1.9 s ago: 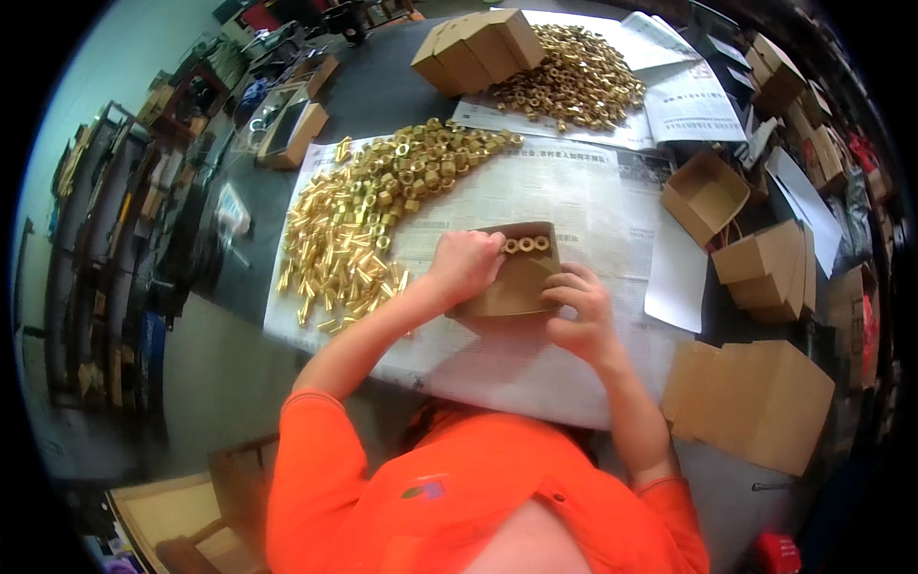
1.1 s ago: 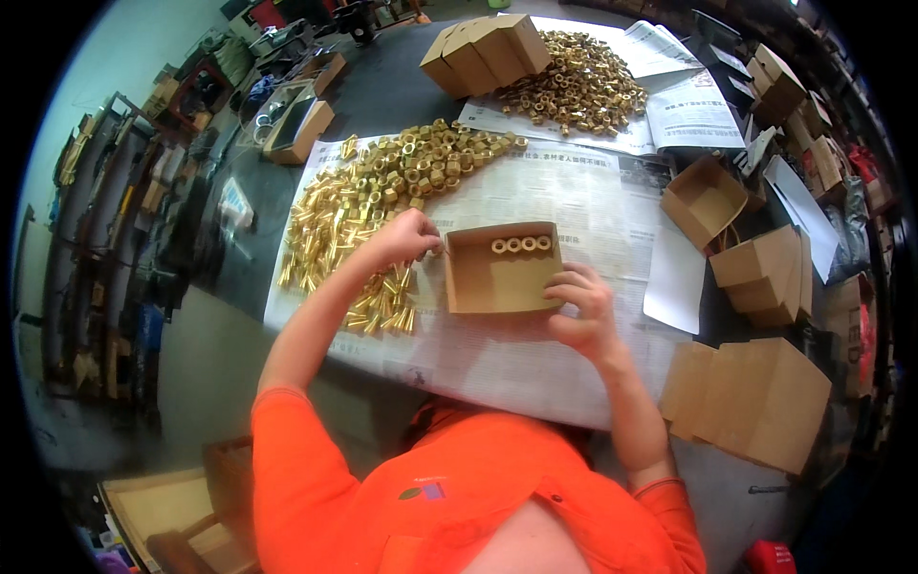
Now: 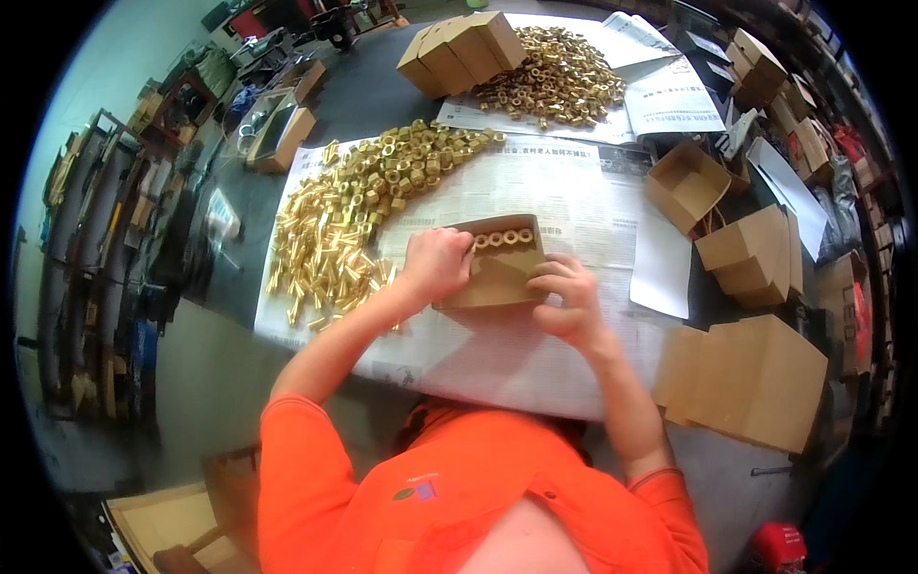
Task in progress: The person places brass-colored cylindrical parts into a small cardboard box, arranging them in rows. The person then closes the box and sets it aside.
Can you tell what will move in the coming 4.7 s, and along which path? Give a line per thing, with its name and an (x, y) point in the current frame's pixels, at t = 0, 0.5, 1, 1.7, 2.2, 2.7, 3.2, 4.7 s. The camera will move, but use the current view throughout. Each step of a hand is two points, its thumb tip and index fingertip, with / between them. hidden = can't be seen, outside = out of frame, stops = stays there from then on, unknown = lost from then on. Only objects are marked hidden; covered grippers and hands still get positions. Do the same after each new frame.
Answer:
brass flare nut: hidden hidden hidden (419, 195) hidden hidden hidden (453, 242)
left hand: (467, 254)/(462, 249) (470, 250)/(462, 248) (396, 193)/(403, 184) (425, 211)/(419, 204) (449, 254)/(443, 250) (450, 252)/(448, 250) (456, 250)/(453, 244) (417, 217)/(412, 210)

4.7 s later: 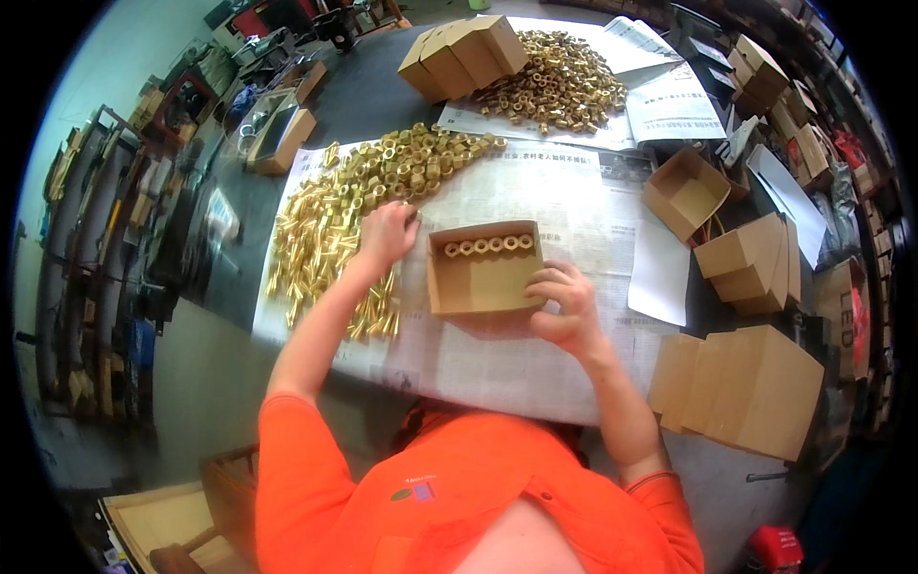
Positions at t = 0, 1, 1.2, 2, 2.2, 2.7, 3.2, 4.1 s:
brass flare nut: (415, 217) (437, 261) stops
brass flare nut: hidden hidden hidden (399, 205) (418, 217) (438, 237) (458, 258) (458, 258)
left hand: (415, 222)/(411, 214) (439, 266)/(439, 258) (439, 267)/(438, 256) (402, 211)/(395, 207) (419, 226)/(416, 222) (461, 271)/(451, 273) (437, 220)/(426, 220) (462, 249)/(461, 239)

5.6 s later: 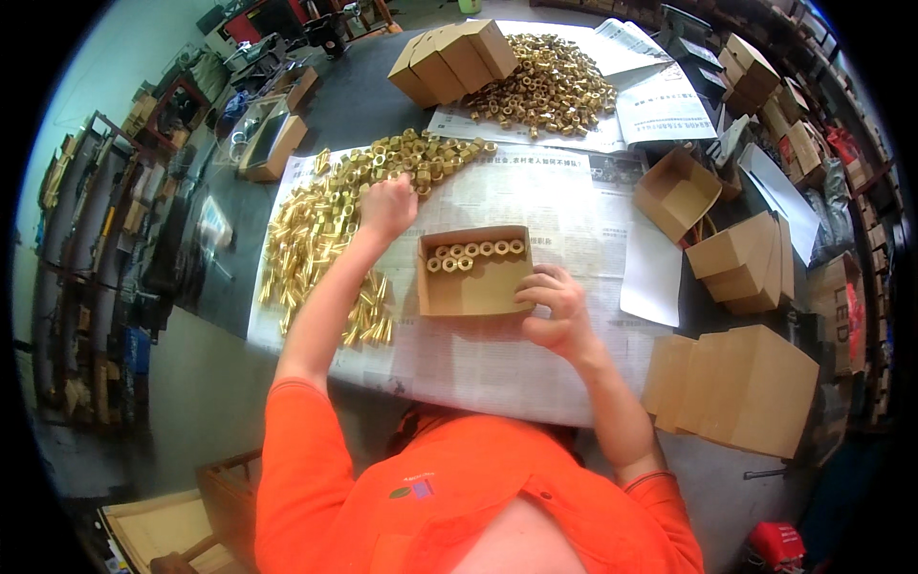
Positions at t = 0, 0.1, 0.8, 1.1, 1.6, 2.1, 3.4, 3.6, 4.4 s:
brass flare nut: (407, 178) (410, 189) (456, 238) (479, 262) stops
brass flare nut: hidden hidden hidden hidden hidden hidden (412, 229) (413, 230) (501, 266)
left hand: (413, 192)/(404, 189) (412, 193)/(406, 190) (487, 272)/(475, 262) (472, 245)/(462, 237) (420, 202)/(417, 195) (432, 194)/(428, 194) (425, 238)/(413, 236) (425, 241)/(413, 238) (500, 276)/(495, 271)

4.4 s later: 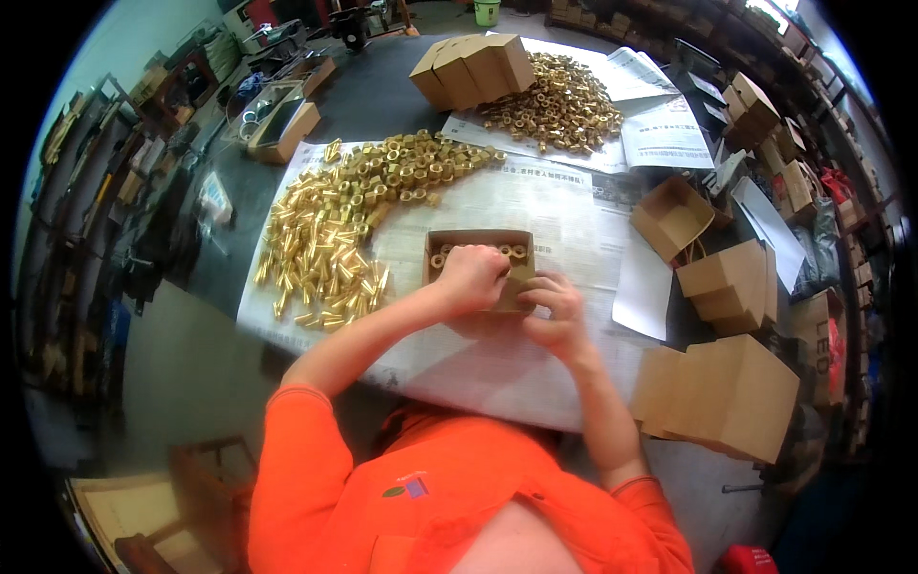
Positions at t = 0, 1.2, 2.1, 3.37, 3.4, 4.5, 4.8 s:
brass flare nut: hidden (434, 201) (509, 267) stops
brass flare nut: hidden hidden hidden (418, 192) (420, 194) (428, 205) (517, 275)
left hand: (499, 279)/(494, 275) (437, 212)/(431, 196) (503, 274)/(506, 266) (420, 201)/(416, 194) (421, 202)/(416, 195) (435, 218)/(430, 213) (506, 286)/(510, 278)
right hand: (531, 316)/(522, 299) (531, 316)/(522, 300) (531, 316)/(522, 300) (531, 317)/(522, 301) (531, 317)/(523, 301) (532, 316)/(522, 297) (555, 301)/(547, 271)

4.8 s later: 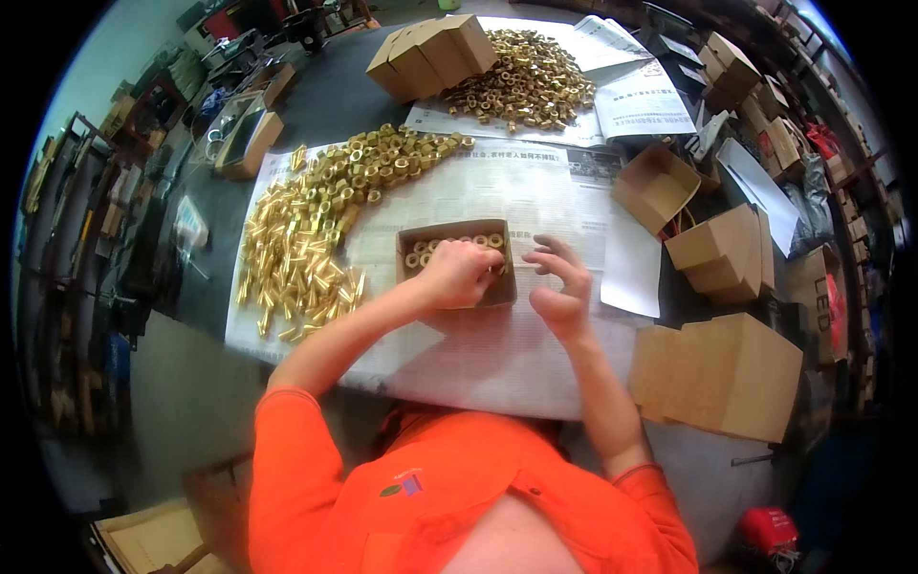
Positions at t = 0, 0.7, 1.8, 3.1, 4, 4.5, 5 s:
brass flare nut: hidden hidden (436, 208) (482, 266) stops
left hand: (487, 277)/(490, 268) (455, 208)/(454, 197) (438, 224)/(440, 203) (472, 279)/(475, 271) (468, 226)/(463, 217) (434, 169)/(435, 169) (438, 171)/(436, 172)

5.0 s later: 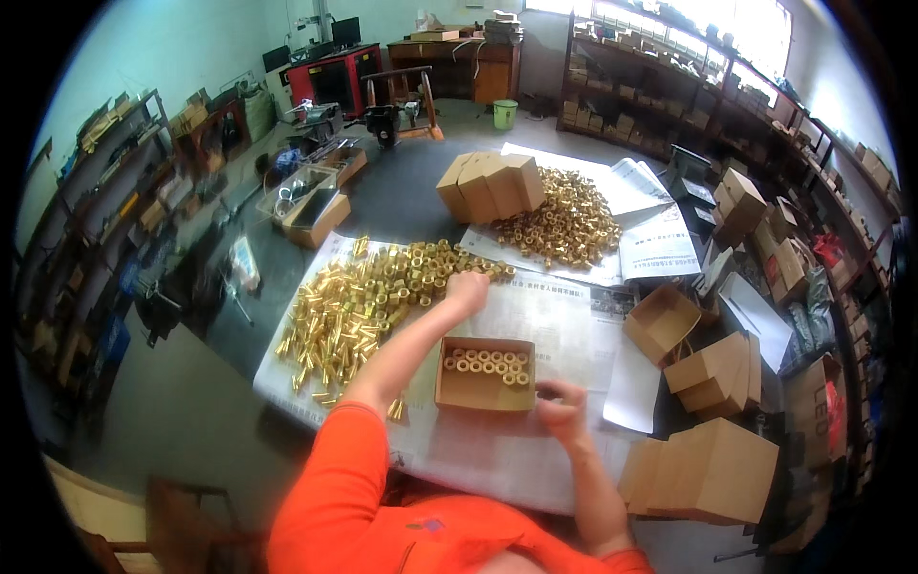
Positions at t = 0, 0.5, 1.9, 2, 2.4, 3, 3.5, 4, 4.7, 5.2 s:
brass flare nut: hidden (447, 315) (486, 376) stops
brass flare nut: hidden hidden hidden hidden hidden (486, 270) (488, 284) (478, 379) stops
left hand: (480, 290)/(477, 291) (453, 313)/(440, 322) (478, 379)/(480, 375) (486, 386)/(486, 383) (490, 383)/(489, 380) (479, 279)/(478, 277) (482, 291)/(484, 287) (471, 388)/(475, 373) (470, 385)/(475, 376) (476, 370)/(480, 363)

